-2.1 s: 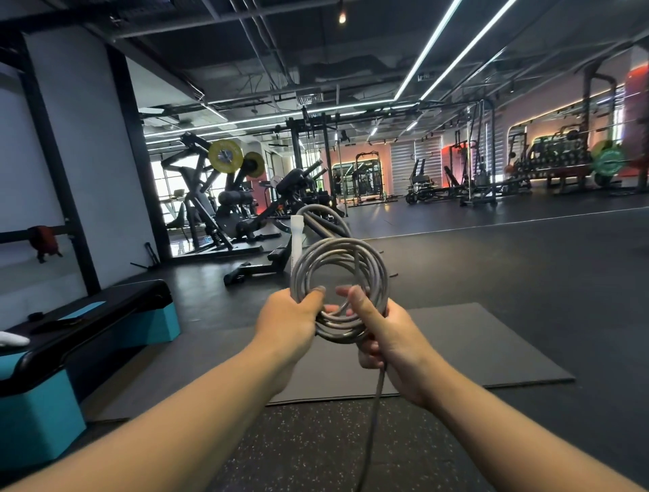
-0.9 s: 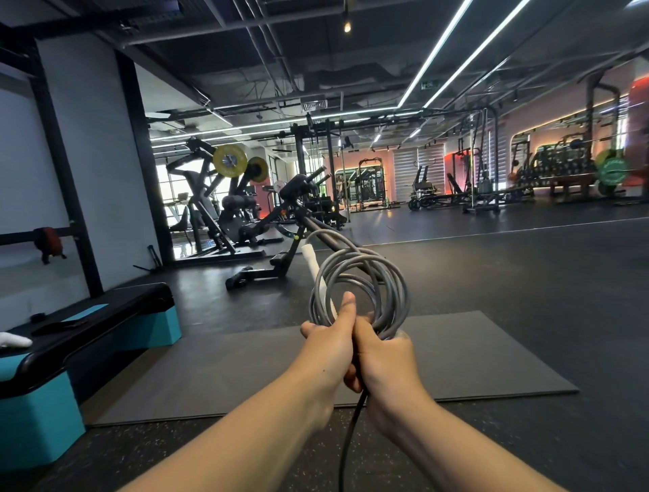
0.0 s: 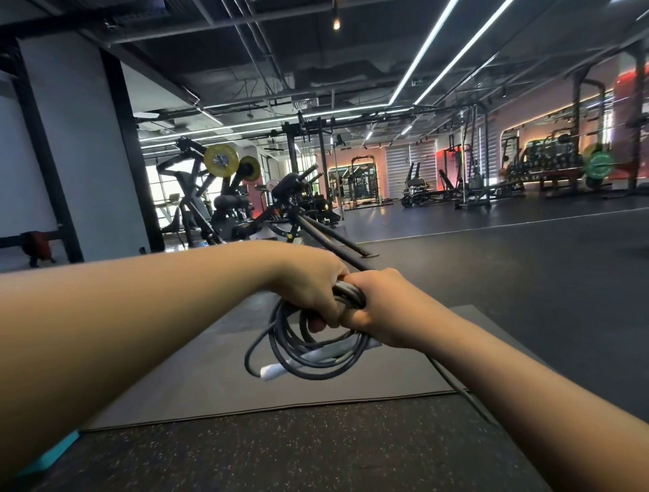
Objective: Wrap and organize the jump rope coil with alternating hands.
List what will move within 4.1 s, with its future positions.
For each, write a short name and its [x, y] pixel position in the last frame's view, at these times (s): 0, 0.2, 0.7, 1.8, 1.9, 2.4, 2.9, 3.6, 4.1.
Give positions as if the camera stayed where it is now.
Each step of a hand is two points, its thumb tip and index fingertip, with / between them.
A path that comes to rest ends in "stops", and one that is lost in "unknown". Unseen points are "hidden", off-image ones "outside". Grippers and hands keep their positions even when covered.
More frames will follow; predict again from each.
gray jump rope with white handle: [316, 336] [313, 338] [322, 348] [323, 264] [322, 254] [317, 263] [285, 294] [303, 322] [281, 292]
left hand: [331, 314]/[341, 305] [329, 307]/[335, 305] [350, 353]/[351, 331] [347, 243]/[345, 232] [346, 233]/[341, 222] [336, 240]/[334, 232] [316, 282]/[305, 275] [346, 282]/[320, 295] [280, 237]/[274, 259]
right hand: [339, 314]/[338, 306] [338, 314]/[342, 309] [340, 316]/[344, 275] [382, 313]/[383, 324] [373, 328]/[371, 338] [317, 383]/[330, 389] [377, 314]/[384, 303] [338, 300]/[318, 293] [357, 277]/[334, 275]

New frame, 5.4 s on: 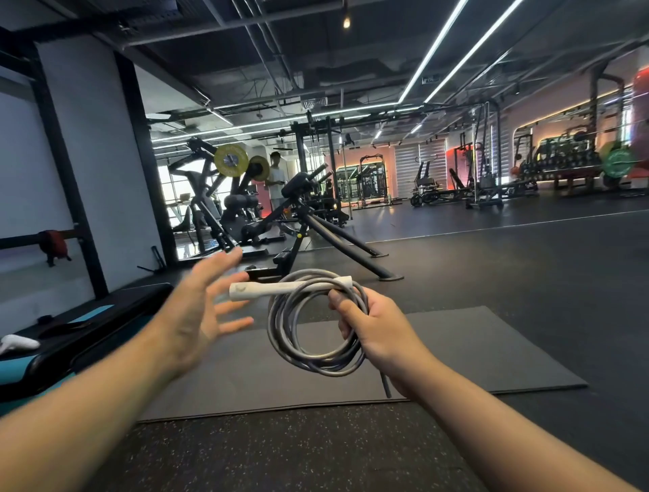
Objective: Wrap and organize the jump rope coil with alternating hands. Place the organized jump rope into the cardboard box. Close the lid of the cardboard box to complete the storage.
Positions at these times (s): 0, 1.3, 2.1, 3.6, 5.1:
gray jump rope with white handle: [315, 323] [228, 345] hidden outside outside
left hand: [252, 246]/[245, 245] [218, 313]/[219, 330] unknown
right hand: [333, 294]/[334, 313] [249, 315]/[235, 317] outside outside outside

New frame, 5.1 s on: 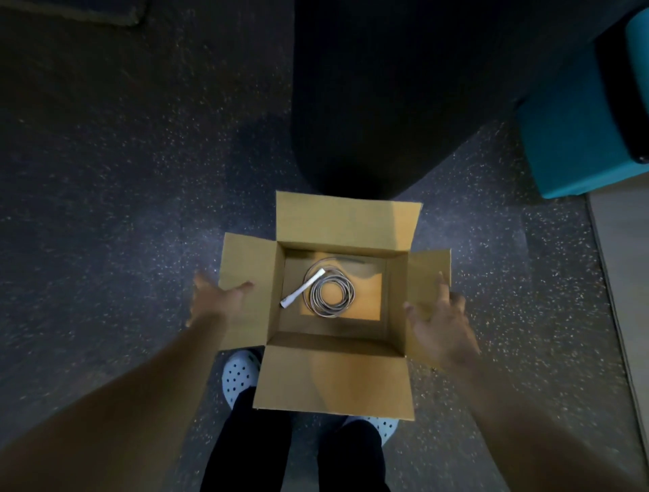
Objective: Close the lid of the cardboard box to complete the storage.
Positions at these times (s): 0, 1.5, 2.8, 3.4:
left hand: [255, 280]/[201, 274] [332, 411]/[363, 328] [316, 305]/[333, 278] [324, 301]/[330, 282]
right hand: [404, 302]/[442, 271] [353, 252]/[357, 214] [347, 311]/[344, 282] [352, 311]/[350, 291]

